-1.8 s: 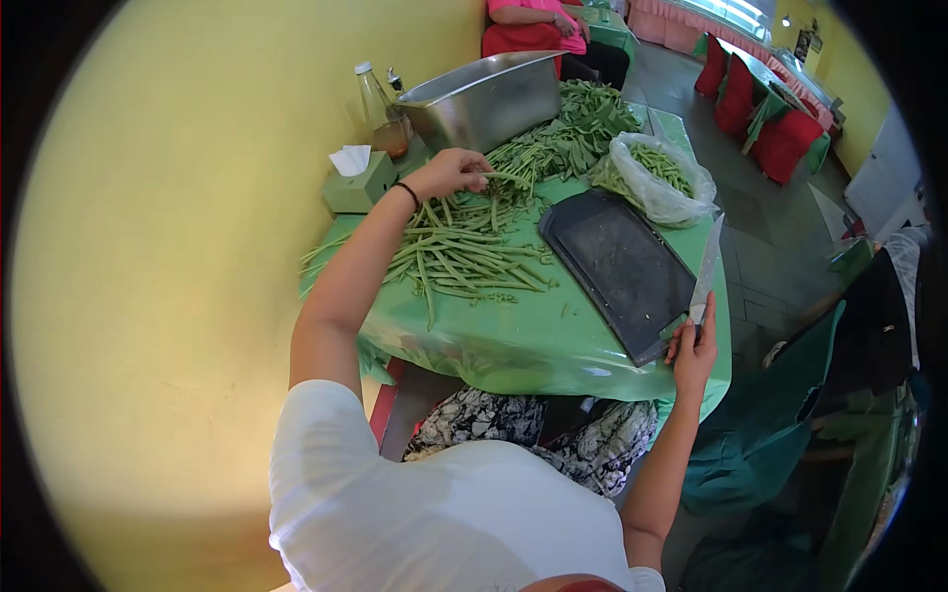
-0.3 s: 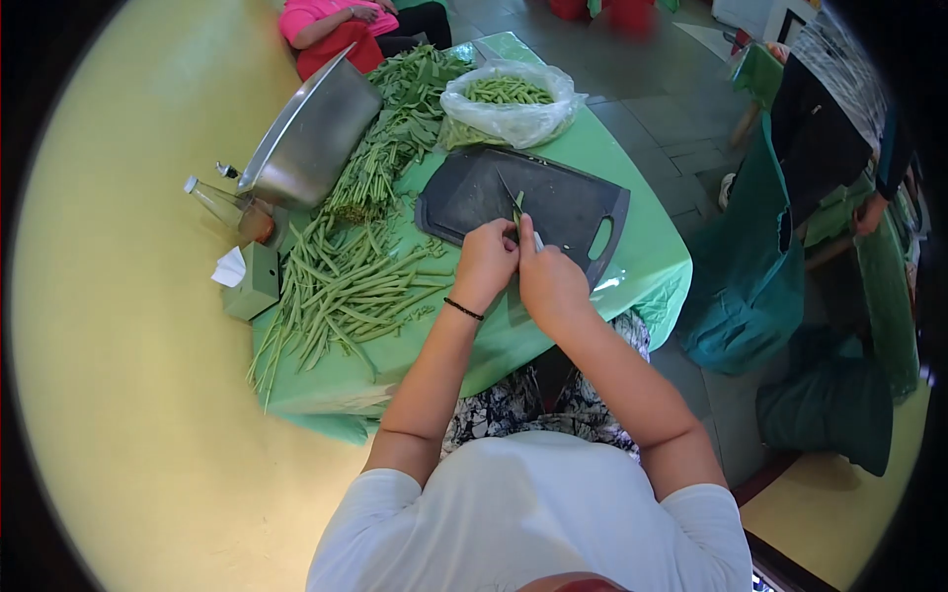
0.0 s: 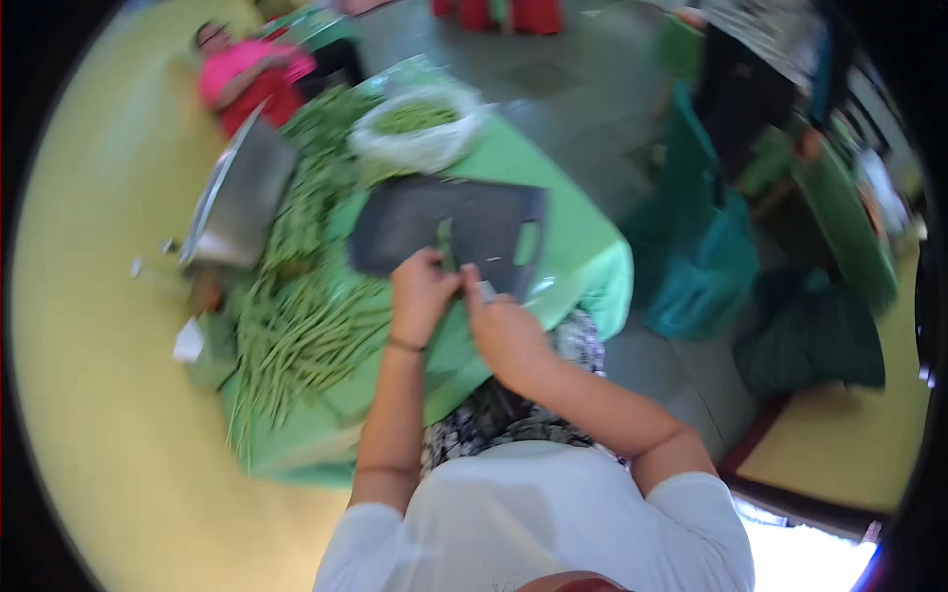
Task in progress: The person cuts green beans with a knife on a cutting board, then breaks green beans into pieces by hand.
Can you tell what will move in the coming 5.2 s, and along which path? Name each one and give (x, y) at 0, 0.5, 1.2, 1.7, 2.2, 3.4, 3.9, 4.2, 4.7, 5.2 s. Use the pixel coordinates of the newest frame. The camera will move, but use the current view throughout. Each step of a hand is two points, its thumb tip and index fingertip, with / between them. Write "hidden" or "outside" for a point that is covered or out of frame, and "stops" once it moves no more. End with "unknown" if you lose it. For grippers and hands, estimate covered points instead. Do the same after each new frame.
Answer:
kitchen knife with blue handle: (472, 277) (483, 256) (454, 281) (455, 285) (522, 203) (530, 185) (468, 258) (467, 266) (473, 278) (450, 267)
green bean: hidden hidden hidden hidden hidden (344, 268) (445, 259) (451, 247) (434, 256) (450, 233)
left hand: (454, 279)/(444, 264) (428, 271)/(425, 265) (430, 273)/(427, 273) (436, 278)/(432, 278) (458, 220)/(447, 223) (323, 303)/(318, 300) (439, 266)/(432, 261) (451, 276)/(445, 266) (431, 275)/(430, 272) (437, 270)/(434, 273)
right hand: (484, 310)/(474, 265) (500, 311)/(496, 254) (475, 330)/(461, 273) (479, 334)/(472, 281) (531, 243)/(535, 197) (538, 225)/(539, 197) (495, 296)/(485, 240) (485, 312)/(469, 260) (496, 329)/(480, 275) (467, 313)/(454, 261)

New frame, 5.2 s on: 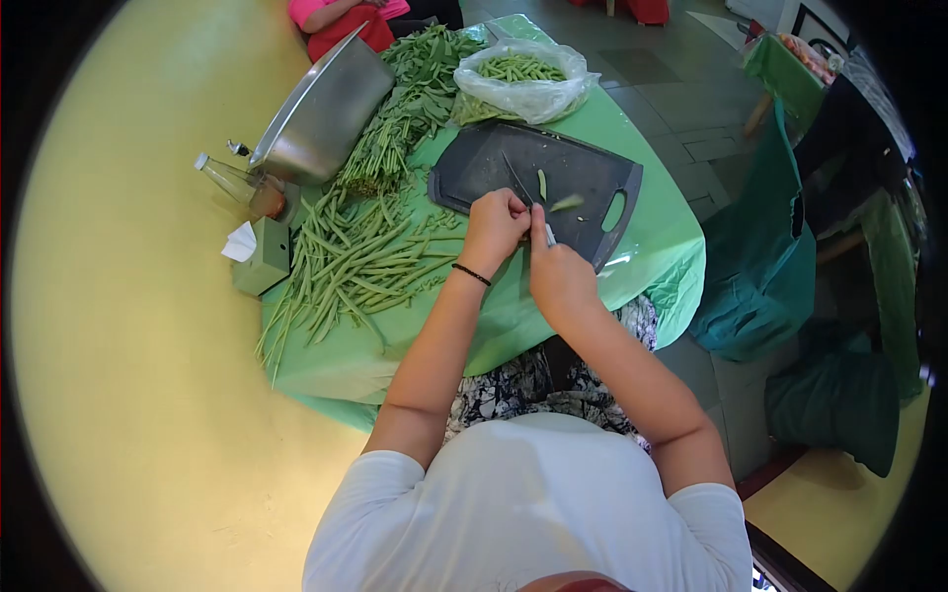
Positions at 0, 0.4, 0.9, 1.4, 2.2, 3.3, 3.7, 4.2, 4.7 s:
kitchen knife with blue handle: (538, 216) (552, 221) (542, 152) (531, 153) (534, 220) (524, 222) (523, 216) (526, 223) (613, 172)
green bean: hidden hidden (444, 226) (444, 223) (515, 193) (506, 198) (508, 202) (514, 189) hidden
left hand: (522, 216)/(519, 219) (513, 189)/(505, 182) (414, 237)/(415, 227) (425, 224)/(423, 219) (507, 206)/(504, 201) (499, 205)/(496, 205) (497, 205)/(495, 205) (501, 213)/(494, 213) (563, 185)/(544, 179)
right hand: (544, 265)/(542, 210) (571, 252)/(561, 196) (561, 196)/(553, 145) (548, 197)/(549, 146) (549, 271)/(545, 216) (540, 279)/(534, 222) (536, 267)/(533, 213) (537, 274)/(536, 221) (620, 216)/(629, 166)

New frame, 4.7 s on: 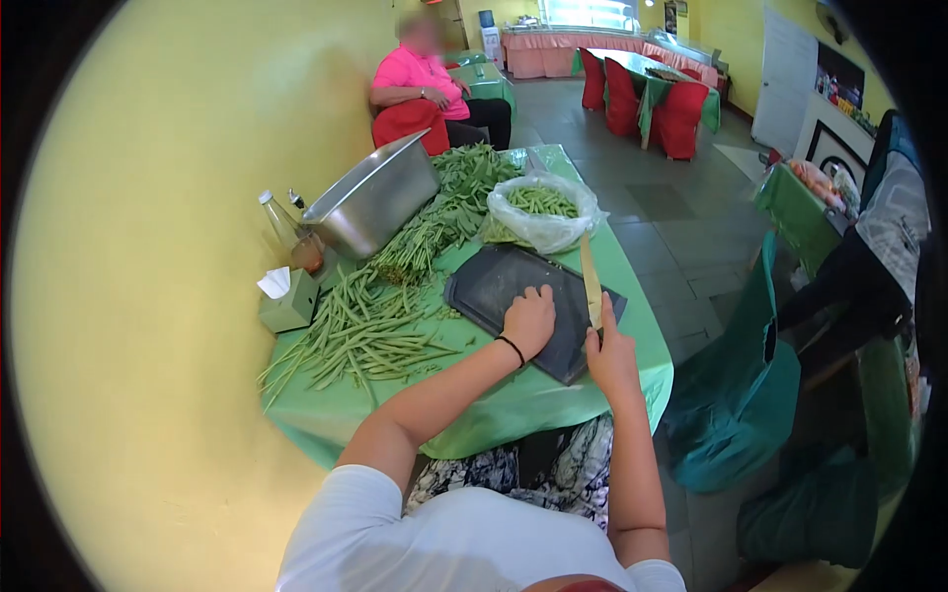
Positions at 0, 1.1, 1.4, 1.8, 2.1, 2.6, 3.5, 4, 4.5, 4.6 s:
kitchen knife with blue handle: (594, 300) (616, 279) (612, 281) (613, 278) (607, 274) (608, 281) (541, 330) (539, 327) (542, 334) (534, 338)
left hand: (555, 308)/(540, 301) (582, 295)/(575, 292) (546, 207)/(538, 200) (532, 193)/(523, 184) (394, 309)/(398, 306) (406, 314)/(407, 312) (514, 331)/(513, 326) (515, 335)/(515, 331) (513, 329)/(513, 324) (513, 328)/(513, 324)
right hand: (594, 338)/(608, 297) (608, 315)/(624, 282) (608, 317)/(622, 284) (604, 314)/(618, 285) (601, 311)/(615, 282) (601, 317)/(617, 286) (545, 380)/(549, 330) (539, 373)/(542, 325) (547, 388)/(549, 336) (542, 390)/(543, 338)

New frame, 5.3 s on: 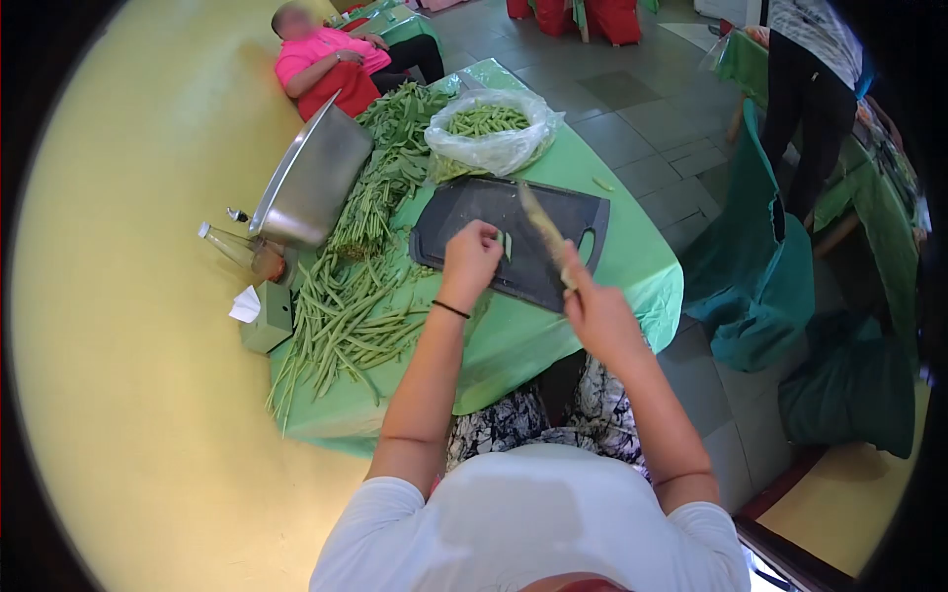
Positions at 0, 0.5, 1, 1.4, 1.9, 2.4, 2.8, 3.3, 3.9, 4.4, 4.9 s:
kitchen knife with blue handle: (558, 250) (652, 223) (635, 216) (604, 210) (604, 186) (613, 184) (590, 124) (535, 89) (573, 73) (528, 220) (519, 231)
left hand: (493, 244)/(492, 239) (601, 179)/(600, 172) (501, 234)/(492, 233) (526, 243)/(518, 237) (492, 156)/(488, 170) (432, 117)/(425, 127) (423, 113)/(425, 120) (419, 106)/(425, 111) (362, 145)/(365, 145) (314, 432)/(319, 431) (419, 442)/(417, 430)
right hand: (576, 304)/(568, 251) (655, 262)/(665, 222) (646, 259)/(649, 215) (616, 254)/(618, 208) (612, 228)/(614, 183) (613, 229)/(620, 190) (589, 163)/(591, 158) (527, 97)/(535, 90) (575, 94)/(571, 92) (551, 235)/(541, 213) (458, 548)/(411, 558)

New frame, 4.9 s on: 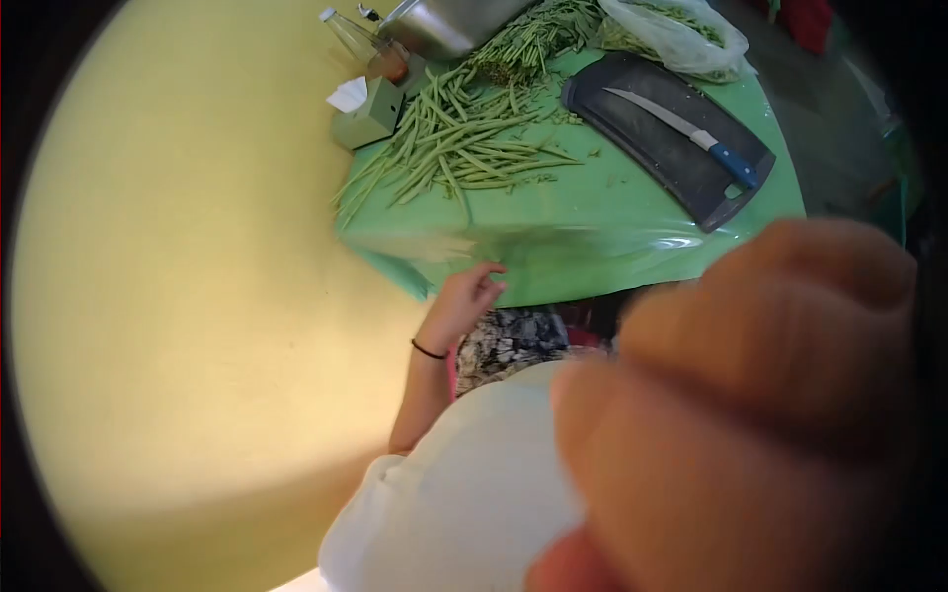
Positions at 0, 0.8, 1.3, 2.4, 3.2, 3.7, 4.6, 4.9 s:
green bean: hidden hidden hidden (528, 80) (519, 53) (517, 58) (515, 52) (478, 44)
left hand: (493, 290)/(495, 277) (551, 263)/(548, 246) (517, 188)/(521, 181) (521, 100)/(514, 95) (502, 48)/(509, 51) (509, 61)/(512, 56) (504, 52)/(513, 49) (469, 39)/(475, 35)
right hand: (582, 435)/(517, 431) (615, 173)/(588, 143) (607, 175)/(595, 166) (546, 87)/(543, 83) (540, 60)/(539, 62) (529, 67)/(539, 73) (529, 39)/(526, 57) (540, 85)/(545, 85)

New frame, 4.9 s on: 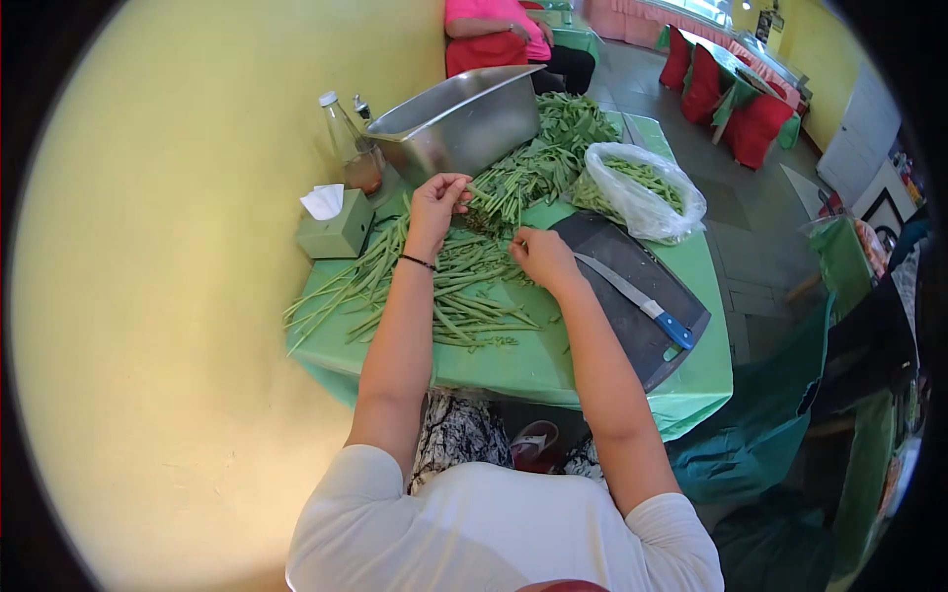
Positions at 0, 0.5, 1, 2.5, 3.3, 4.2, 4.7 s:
green bean: (472, 195) (618, 249) (622, 271) stops
left hand: (464, 184)/(470, 181) (612, 239)/(613, 242) (511, 245)/(509, 239) (593, 245)/(594, 243) (451, 270)/(449, 266) (510, 219)/(511, 212) (496, 219)/(506, 212)
right hand: (517, 245)/(520, 245) (502, 254)/(504, 249) (527, 240)/(528, 237) (514, 243)/(513, 231) (494, 259)/(492, 251) (531, 219)/(531, 216) (526, 222)/(523, 227)

